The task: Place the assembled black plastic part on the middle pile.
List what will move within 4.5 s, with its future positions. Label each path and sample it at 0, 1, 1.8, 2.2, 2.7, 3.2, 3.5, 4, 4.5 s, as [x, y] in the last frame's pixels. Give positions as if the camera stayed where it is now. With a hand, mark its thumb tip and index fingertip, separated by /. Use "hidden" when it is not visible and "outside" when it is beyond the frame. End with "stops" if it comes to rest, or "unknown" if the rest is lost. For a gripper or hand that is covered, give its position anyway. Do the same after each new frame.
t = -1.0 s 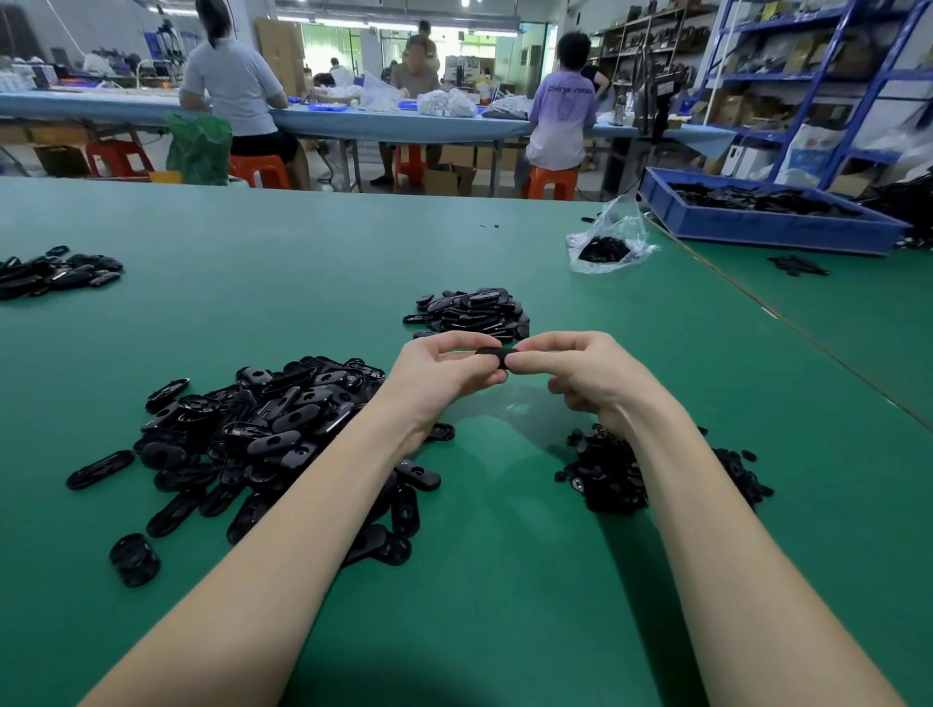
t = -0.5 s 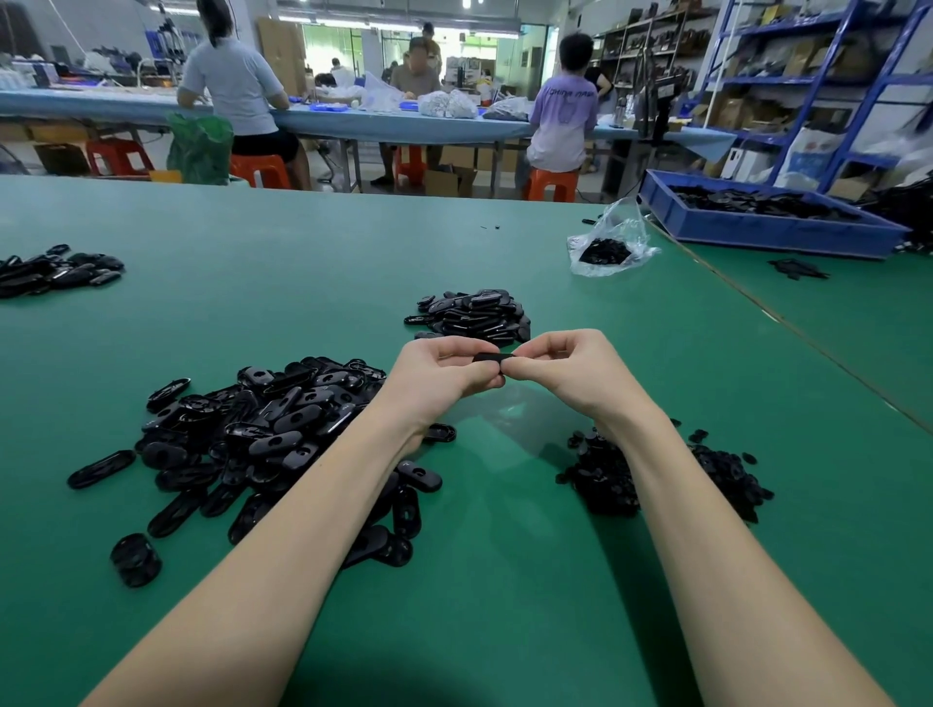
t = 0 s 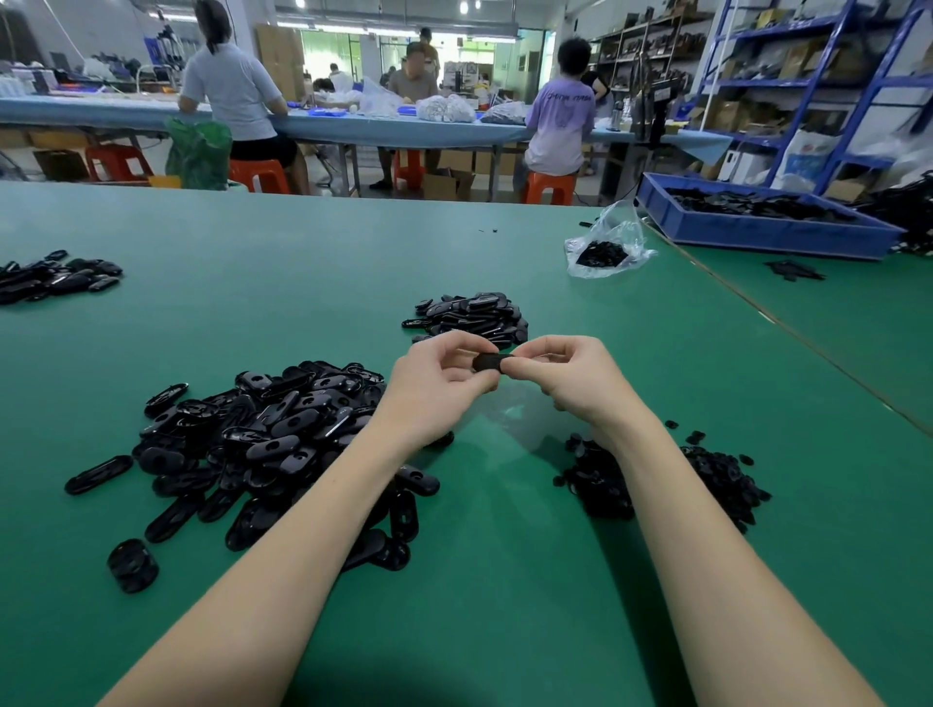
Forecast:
black oval plastic part: [490, 361] [470, 286] hidden hidden hidden hidden hidden hidden hidden
black oval plastic part: [417, 481] [417, 481] [413, 477] [493, 411] [501, 399] [501, 390] stops
left hand: [493, 375]/[497, 355] [478, 286]/[487, 285] [460, 329]/[474, 354] [486, 356]/[495, 370] [479, 390]/[496, 387] [481, 389]/[494, 382] [484, 383]/[501, 377] [490, 380]/[506, 376] [492, 381]/[507, 379]
right hand: [503, 363]/[513, 364] [511, 380]/[516, 386] [417, 488]/[428, 468] [504, 423]/[502, 412] [553, 489]/[555, 469] [532, 432]/[536, 434] [523, 386]/[527, 387] [513, 377]/[522, 379] [510, 384]/[522, 374]

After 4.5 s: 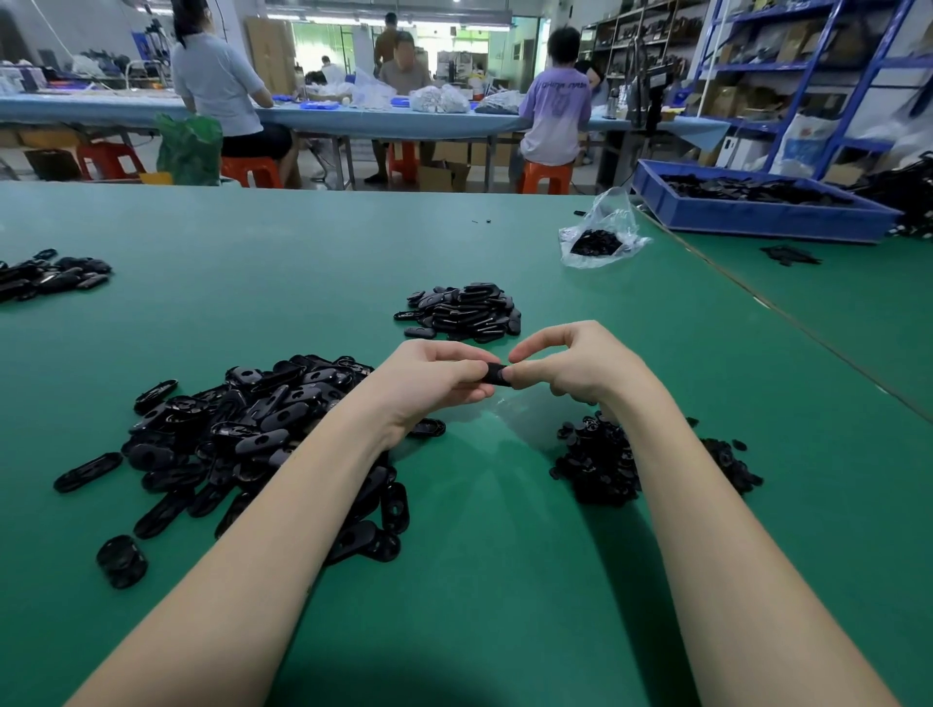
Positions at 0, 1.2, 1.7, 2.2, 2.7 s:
right hand: [500, 374]/[512, 364] [488, 378]/[498, 380] [492, 379]/[505, 379] [495, 369]/[504, 369] [484, 376]/[502, 379]

